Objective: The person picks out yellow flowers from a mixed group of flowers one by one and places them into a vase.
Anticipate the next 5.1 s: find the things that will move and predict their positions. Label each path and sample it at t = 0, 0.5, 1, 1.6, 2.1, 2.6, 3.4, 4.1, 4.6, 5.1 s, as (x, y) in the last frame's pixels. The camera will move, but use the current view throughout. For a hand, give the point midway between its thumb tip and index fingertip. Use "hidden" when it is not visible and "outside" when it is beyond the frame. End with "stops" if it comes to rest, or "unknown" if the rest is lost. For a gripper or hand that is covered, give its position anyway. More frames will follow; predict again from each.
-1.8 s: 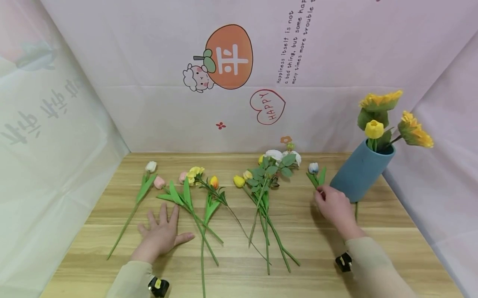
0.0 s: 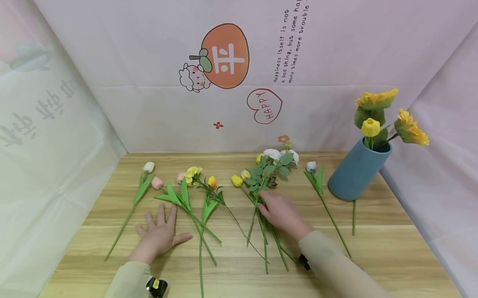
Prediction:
white rose sprig with leaves: (267, 171) (269, 171) (279, 173) (293, 176) stops
yellow carnation: (212, 191) (212, 191) (212, 191) (212, 191) (212, 191) (212, 191) (216, 187) (249, 159) (250, 157) (260, 151)
orange tulip: (207, 211) (207, 211) (207, 211) (207, 211) (207, 211) (210, 208) (210, 207) (223, 205) stops
right hand: (261, 201) (262, 207) (291, 208) (313, 213) (303, 210) (260, 229) (264, 223) (281, 208) (282, 204) (296, 195)

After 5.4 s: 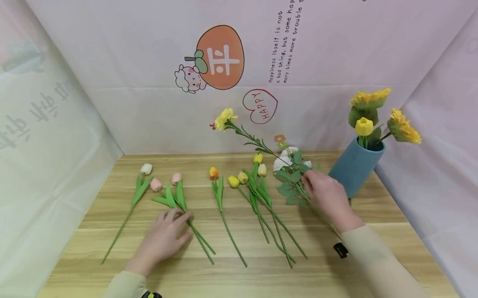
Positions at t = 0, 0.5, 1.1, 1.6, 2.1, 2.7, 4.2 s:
yellow carnation: (261, 146) (266, 154) (284, 149) (319, 125) (355, 94) (358, 92) (424, 135)
left hand: (197, 224) (186, 220) stops
right hand: (310, 181) (338, 160) (356, 146) (365, 144) (375, 146) (376, 147) (392, 153)

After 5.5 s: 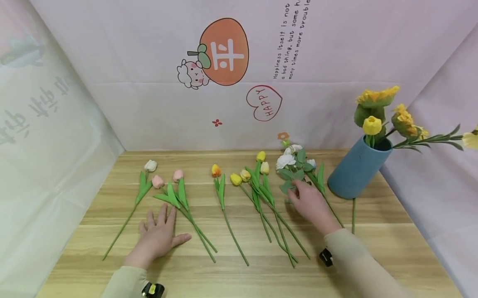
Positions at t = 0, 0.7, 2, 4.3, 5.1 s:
pale yellow tulip: (264, 197) (263, 196) (266, 191) (332, 136) (384, 134)
right hand: (293, 188) (275, 206) (283, 197) (353, 140) (387, 141)

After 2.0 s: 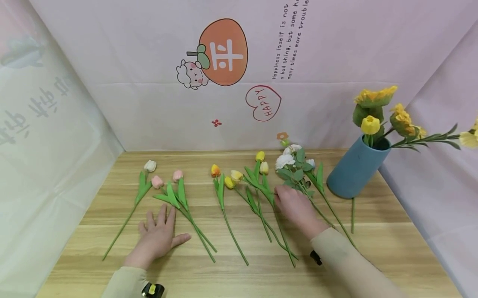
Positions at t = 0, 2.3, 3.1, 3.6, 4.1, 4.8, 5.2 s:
pale yellow tulip: (265, 191) (330, 136) (382, 133) (401, 142) (405, 142) (392, 141) (392, 141)
right hand: (282, 196) (351, 139) (386, 141) (393, 148) (398, 152) (368, 173) (340, 180)

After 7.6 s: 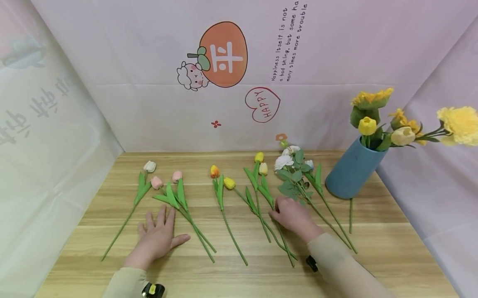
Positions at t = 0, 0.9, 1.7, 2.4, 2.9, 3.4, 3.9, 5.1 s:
pale yellow tulip: (270, 199) (282, 194) (294, 174) (298, 160) (299, 158) (306, 152) (340, 140) (403, 139)
right hand: (279, 213) (291, 203) (304, 184) (315, 166) (318, 160) (326, 152) (355, 143) (391, 152)

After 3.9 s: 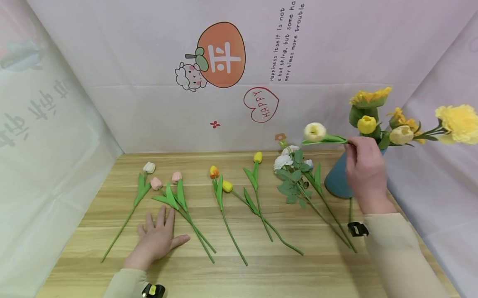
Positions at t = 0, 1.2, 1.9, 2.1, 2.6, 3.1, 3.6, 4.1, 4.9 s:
pale yellow tulip: (338, 140) (402, 138) (379, 140) stops
right hand: (353, 142) (389, 151) (347, 174) (334, 175) (308, 181) (283, 190) (269, 197) (266, 201) (276, 192)

